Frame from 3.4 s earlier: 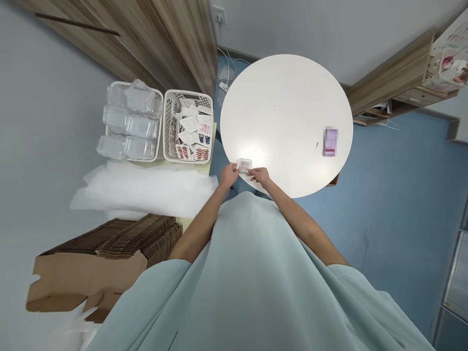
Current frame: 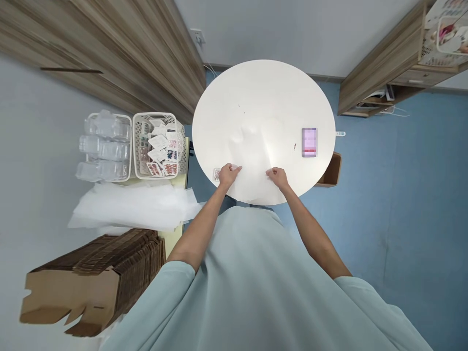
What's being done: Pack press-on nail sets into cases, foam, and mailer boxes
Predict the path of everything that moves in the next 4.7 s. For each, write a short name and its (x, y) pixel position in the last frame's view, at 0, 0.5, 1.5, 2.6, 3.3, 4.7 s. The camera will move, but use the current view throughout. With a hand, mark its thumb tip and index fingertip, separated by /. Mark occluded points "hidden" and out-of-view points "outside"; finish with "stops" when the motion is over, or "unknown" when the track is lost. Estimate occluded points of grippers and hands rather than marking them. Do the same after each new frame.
small clear press-on nail case: (217, 175) (222, 175) (253, 176) hidden hidden hidden
white foam sheet: (251, 166) (250, 168) (256, 168) (248, 156) (247, 162) (249, 161)
left hand: (240, 168)/(236, 170) (221, 182)/(224, 169) (249, 184)/(252, 171) (242, 182)/(244, 183) (242, 183)/(242, 183) (249, 195)/(253, 180)
right hand: (266, 171)/(268, 175) (271, 169)/(271, 171) (277, 185)/(276, 185) (246, 188)/(244, 190) (255, 179)/(257, 181) (253, 180)/(257, 182)

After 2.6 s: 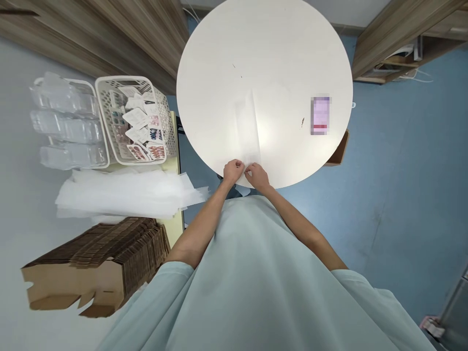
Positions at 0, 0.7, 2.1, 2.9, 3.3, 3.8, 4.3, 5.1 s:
white foam sheet: (248, 135) (246, 141) (248, 140) (241, 144) (242, 145) (240, 135) (242, 156) (240, 150)
left hand: (242, 165)/(243, 165) (241, 165)/(242, 165) (250, 179)/(254, 162) (246, 167)/(242, 160) (240, 159)/(234, 151) (242, 155)/(246, 143) (242, 182)/(246, 167) (237, 164)/(241, 150)
right hand: (246, 172)/(245, 173) (256, 161)/(259, 163) (254, 162)/(258, 164) (254, 163)/(251, 159) (251, 153)/(253, 155) (251, 153)/(245, 148) (248, 180)/(246, 168) (246, 159)/(243, 151)

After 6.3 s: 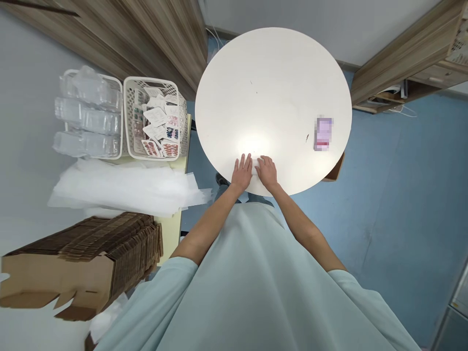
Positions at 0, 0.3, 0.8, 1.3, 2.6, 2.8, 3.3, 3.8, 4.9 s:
white foam sheet: (253, 167) (249, 167) (243, 169) (217, 160) stops
brown cardboard mailer box: (58, 283) (58, 283) (58, 283) (58, 283) (69, 273) (73, 269) (82, 268) (43, 297) (254, 153)
left hand: (249, 173)/(254, 157) (245, 179)/(244, 164) (237, 174)/(238, 163) (208, 167)/(210, 158) (114, 274)/(107, 268) (110, 276)/(111, 268) (106, 277)/(117, 266) outside (252, 183)/(263, 180)
right hand: (257, 165)/(256, 160) (256, 167)/(253, 163) (245, 172)/(248, 170) (223, 165)/(228, 161) (164, 241)/(170, 229) (140, 262)/(143, 251) (127, 275)/(129, 267) (128, 281)/(121, 269) (283, 173)/(282, 179)

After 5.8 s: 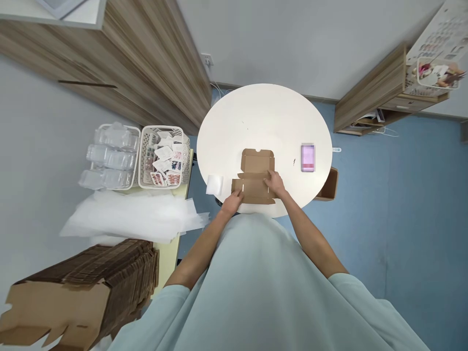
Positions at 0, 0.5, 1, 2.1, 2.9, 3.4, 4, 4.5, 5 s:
brown cardboard mailer box: (255, 179) (256, 182) (256, 187) (258, 183) (258, 188) (256, 186) (257, 184) (258, 190) (257, 185)
left hand: (241, 201)/(246, 198) (239, 200)/(244, 198) (236, 198)/(240, 181) (244, 193)/(242, 190) (242, 194)/(242, 194) (243, 194)/(243, 194) (242, 195)/(243, 195) (243, 196)/(244, 196) (246, 192)/(244, 193)
right hand: (265, 179)/(267, 171) (262, 196)/(265, 180) (260, 209)/(264, 184) (261, 204)/(264, 181) (279, 198)/(279, 198) (267, 195)/(267, 195) (265, 195)/(266, 197) (269, 196)/(270, 200) (267, 189)/(270, 194)

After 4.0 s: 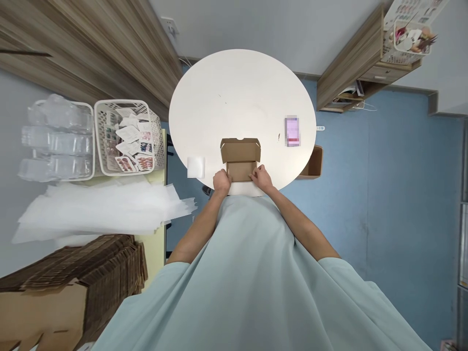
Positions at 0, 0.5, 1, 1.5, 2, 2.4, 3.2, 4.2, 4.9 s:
white foam sheet: (196, 167) (196, 167) (196, 167) (196, 168) (203, 169) (231, 177) (243, 166) (239, 167) hidden
left hand: (227, 176)/(228, 177) (228, 177)/(229, 177) (230, 173)/(229, 174) (199, 174)/(188, 172) (203, 175)/(195, 174) (232, 185)/(221, 185) (239, 176)/(236, 170) (225, 159)/(214, 141) (228, 183)/(223, 165)
right hand: (251, 174)/(252, 176) (256, 174)/(257, 179) (253, 168)/(256, 173) (264, 173)/(266, 181) (256, 173)/(257, 178) (237, 182)/(243, 180) (248, 170)/(248, 168) (253, 159)/(256, 148) (255, 181)/(255, 168)

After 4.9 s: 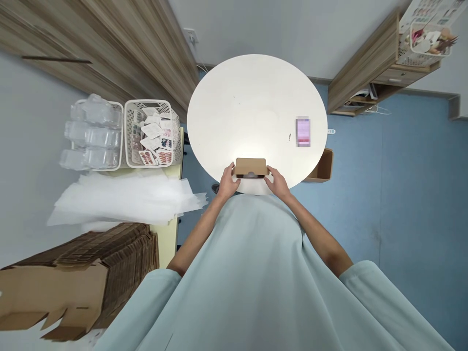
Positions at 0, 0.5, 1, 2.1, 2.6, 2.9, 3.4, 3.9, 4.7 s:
brown cardboard mailer box: (251, 168) (251, 170) (252, 172) (257, 173) (258, 174) (258, 173) (269, 176) (291, 187) (346, 178)
left hand: (239, 179)/(234, 161) (237, 183)/(239, 175) (239, 185)/(241, 177) (242, 171)/(242, 169) (245, 176)/(242, 171) (244, 176)/(242, 171) (258, 187)/(257, 184) (275, 196)/(274, 193) (325, 183)/(324, 179)
right hand: (266, 178)/(265, 165) (267, 182)/(265, 174) (266, 184)/(264, 179) (271, 171)/(270, 169) (273, 176)/(272, 170) (272, 176)/(271, 171) (282, 180)/(281, 175) (309, 192)/(306, 188) (364, 189)/(359, 189)

